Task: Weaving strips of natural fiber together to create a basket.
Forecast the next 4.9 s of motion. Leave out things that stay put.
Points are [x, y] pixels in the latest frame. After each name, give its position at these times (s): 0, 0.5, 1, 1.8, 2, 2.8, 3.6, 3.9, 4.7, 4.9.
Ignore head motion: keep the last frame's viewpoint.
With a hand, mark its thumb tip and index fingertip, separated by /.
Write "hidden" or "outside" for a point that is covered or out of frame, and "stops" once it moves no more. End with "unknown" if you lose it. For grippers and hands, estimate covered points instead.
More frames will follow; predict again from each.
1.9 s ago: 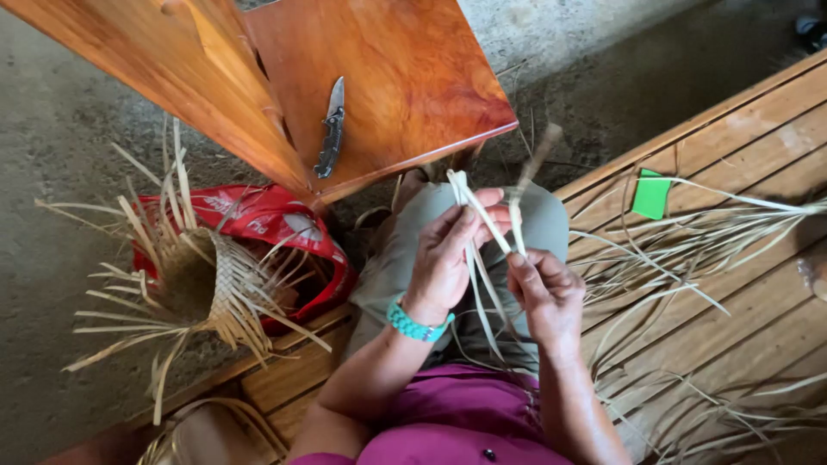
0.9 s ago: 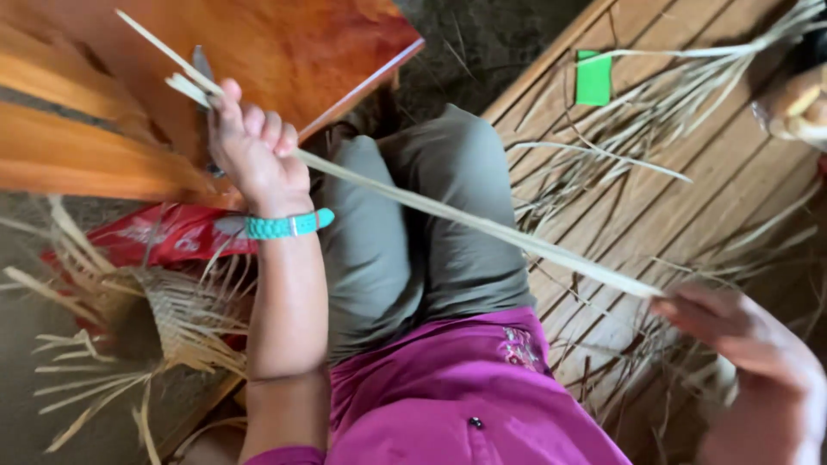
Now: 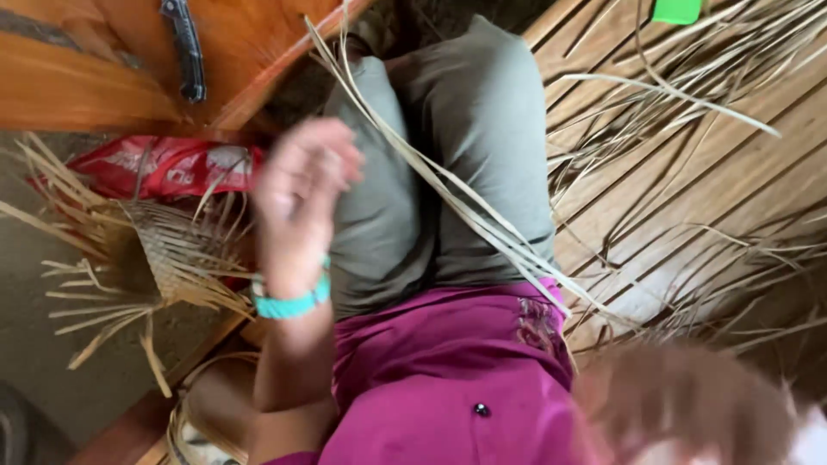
bunch of pale fiber strips: [446, 187] [486, 224] [475, 230] [429, 173] [452, 195] [430, 185] [469, 226] [468, 226] [442, 213] [439, 212]
left hand: [345, 156]/[347, 128] [486, 234]/[488, 223] [502, 226]/[506, 227] unknown
right hand: [616, 408]/[629, 415] [499, 233]/[504, 226] [517, 221]/[511, 222] [623, 180]/[618, 170] [474, 239]/[485, 223] [518, 204]/[509, 208] [479, 226]/[478, 219] [474, 230]/[470, 223] [485, 203]/[493, 203] [520, 188]/[521, 181]

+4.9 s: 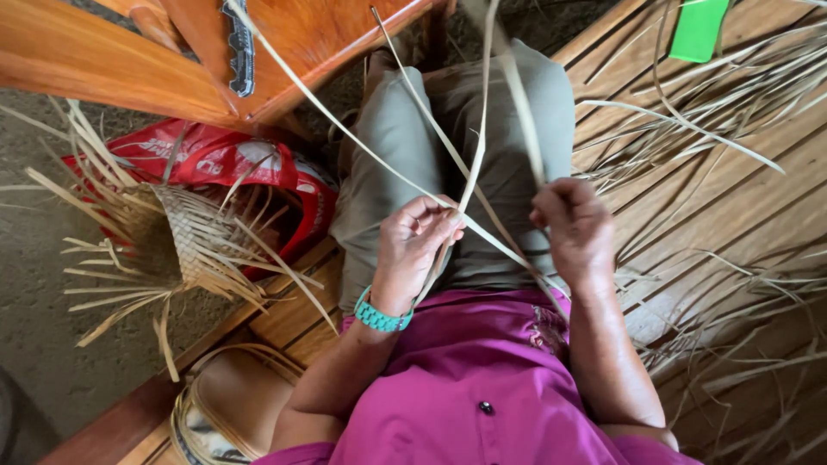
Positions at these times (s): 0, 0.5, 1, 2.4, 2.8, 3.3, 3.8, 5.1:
bunch of pale fiber strips: [460, 216] [460, 209] [474, 212] [465, 215] [464, 214] [473, 213] [475, 211] [438, 207]
left hand: [461, 218]/[458, 209] [455, 214]/[457, 204] [473, 220]/[469, 211] [463, 215]/[456, 204] [463, 215]/[459, 207] [469, 221]/[463, 209] [469, 224]/[466, 219] [434, 206]/[436, 204]
right hand: [544, 196]/[546, 190] [723, 282]/[737, 273] [489, 231]/[485, 240] [479, 213]/[476, 206] [485, 216]/[482, 217] [482, 216]/[485, 219] [484, 223]/[490, 230] [507, 206]/[513, 201]

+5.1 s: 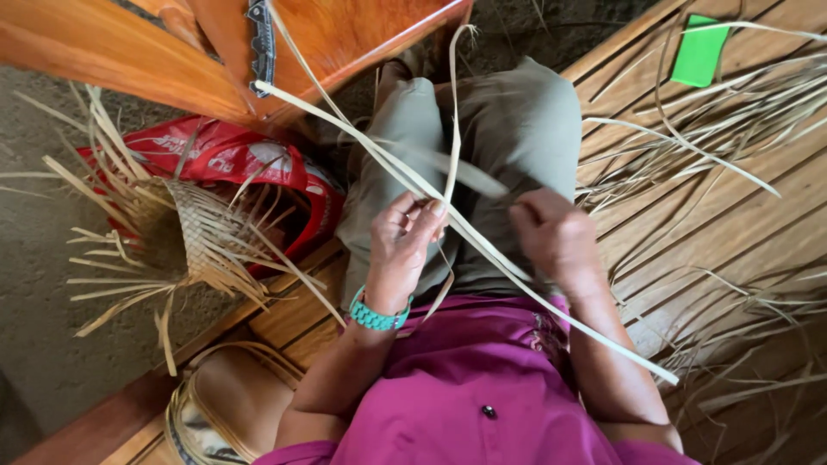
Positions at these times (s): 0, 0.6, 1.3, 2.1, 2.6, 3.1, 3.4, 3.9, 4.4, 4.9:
bunch of pale fiber strips: [446, 207] [442, 194] [475, 203] [473, 201] [441, 185] [468, 188] [477, 193] [485, 196] [483, 203] [470, 186]
single pale fiber strip: [498, 191] [585, 199] [522, 167] [539, 145] [595, 150] [497, 197] hidden hidden hidden hidden
left hand: [444, 204]/[445, 202] [440, 193]/[443, 195] [484, 225]/[481, 218] [498, 232]/[497, 223] [440, 182]/[439, 188] [467, 189]/[464, 186] [470, 195]/[471, 192] [477, 198]/[475, 190] [481, 200]/[479, 197] [465, 190]/[463, 185]
right hand: [514, 210]/[520, 205] [592, 217]/[587, 223] [488, 209]/[480, 200] [444, 175]/[450, 176] [626, 155]/[589, 175] [505, 235]/[505, 217] [481, 213]/[480, 215] [480, 211]/[484, 207] [472, 214]/[478, 219] [460, 244]/[454, 229]

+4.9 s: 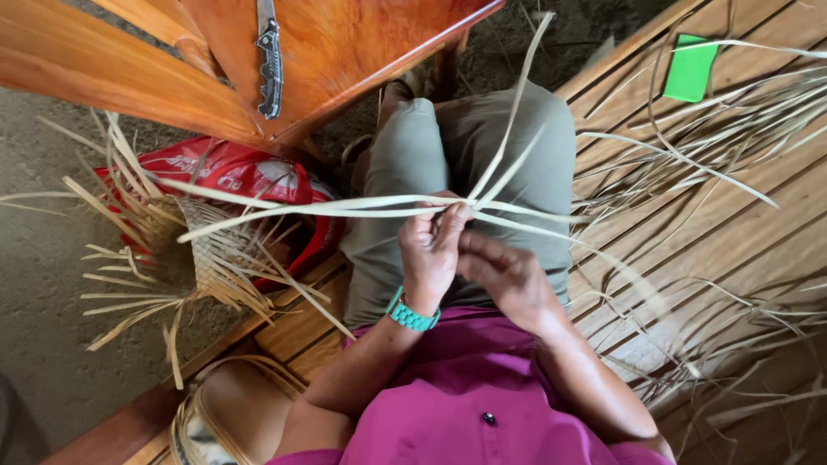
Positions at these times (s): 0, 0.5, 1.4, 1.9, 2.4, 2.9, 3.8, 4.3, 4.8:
bunch of pale fiber strips: [469, 204] [480, 224] [483, 225] [483, 229] [490, 234] [493, 225] [484, 225] [477, 225] [475, 225]
left hand: [464, 208]/[463, 203] [476, 226]/[473, 222] [479, 237]/[476, 226] [469, 233]/[474, 225] [480, 247]/[477, 237] [478, 237]/[480, 227] [478, 230]/[478, 226] [476, 233]/[473, 225] [472, 233]/[471, 223]
right hand: [460, 260]/[454, 246] [489, 242]/[493, 239] [490, 234]/[495, 247] [494, 238]/[498, 255] [496, 243]/[497, 255] [495, 229]/[497, 236] [502, 230]/[496, 237] [491, 236]/[485, 235] [483, 233]/[482, 237]

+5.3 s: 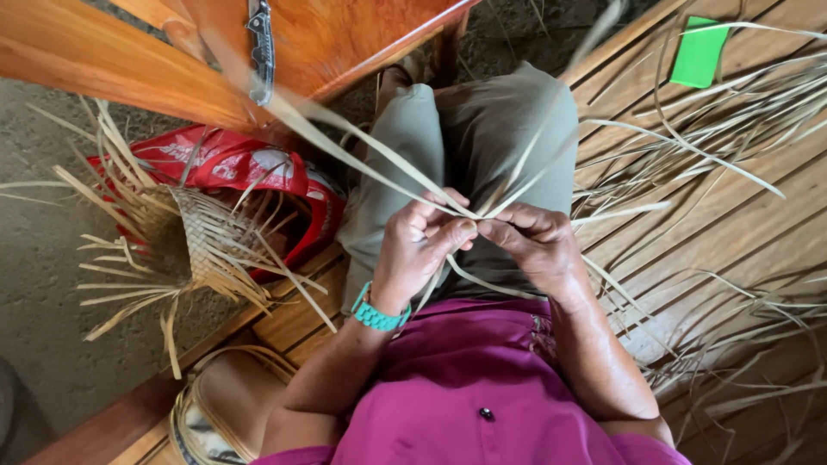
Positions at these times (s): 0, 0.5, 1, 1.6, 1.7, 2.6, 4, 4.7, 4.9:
bunch of pale fiber strips: [476, 220] [478, 217] [477, 202] [460, 202] [447, 216] [453, 222] [448, 219] [447, 215] [450, 212]
left hand: [472, 226]/[469, 203] [471, 236]/[469, 223] [461, 233]/[470, 229] [239, 350]/[214, 322] [297, 315]/[285, 290] [451, 228]/[447, 225] [444, 215]/[447, 217] stops
right hand: [481, 228]/[480, 227] [481, 220]/[482, 220] [481, 204]/[482, 215] [467, 205]/[465, 213] [452, 217]/[451, 228] [456, 229]/[457, 239] [450, 214]/[454, 213] [456, 213]/[458, 204] [454, 211]/[454, 204]

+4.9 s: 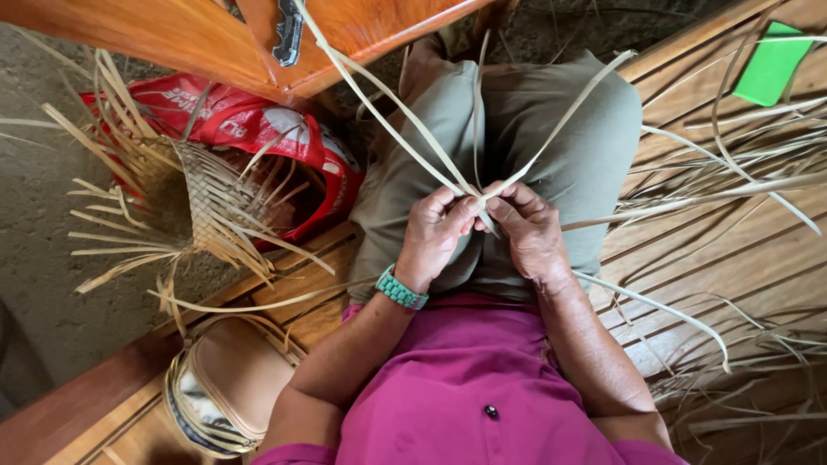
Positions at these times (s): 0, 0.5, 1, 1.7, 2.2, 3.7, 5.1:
left hand: [477, 200]/[482, 203] [481, 196]/[485, 184] [476, 197]/[483, 173] [478, 201]/[482, 177] [480, 201]/[480, 180] [479, 197]/[483, 183] [476, 198]/[480, 189]
right hand: [485, 201]/[485, 193] [486, 197]/[485, 191] [487, 199]/[486, 190] [486, 200]/[487, 188] [492, 199]/[486, 192] [499, 184]/[488, 176] [490, 197]/[482, 184]

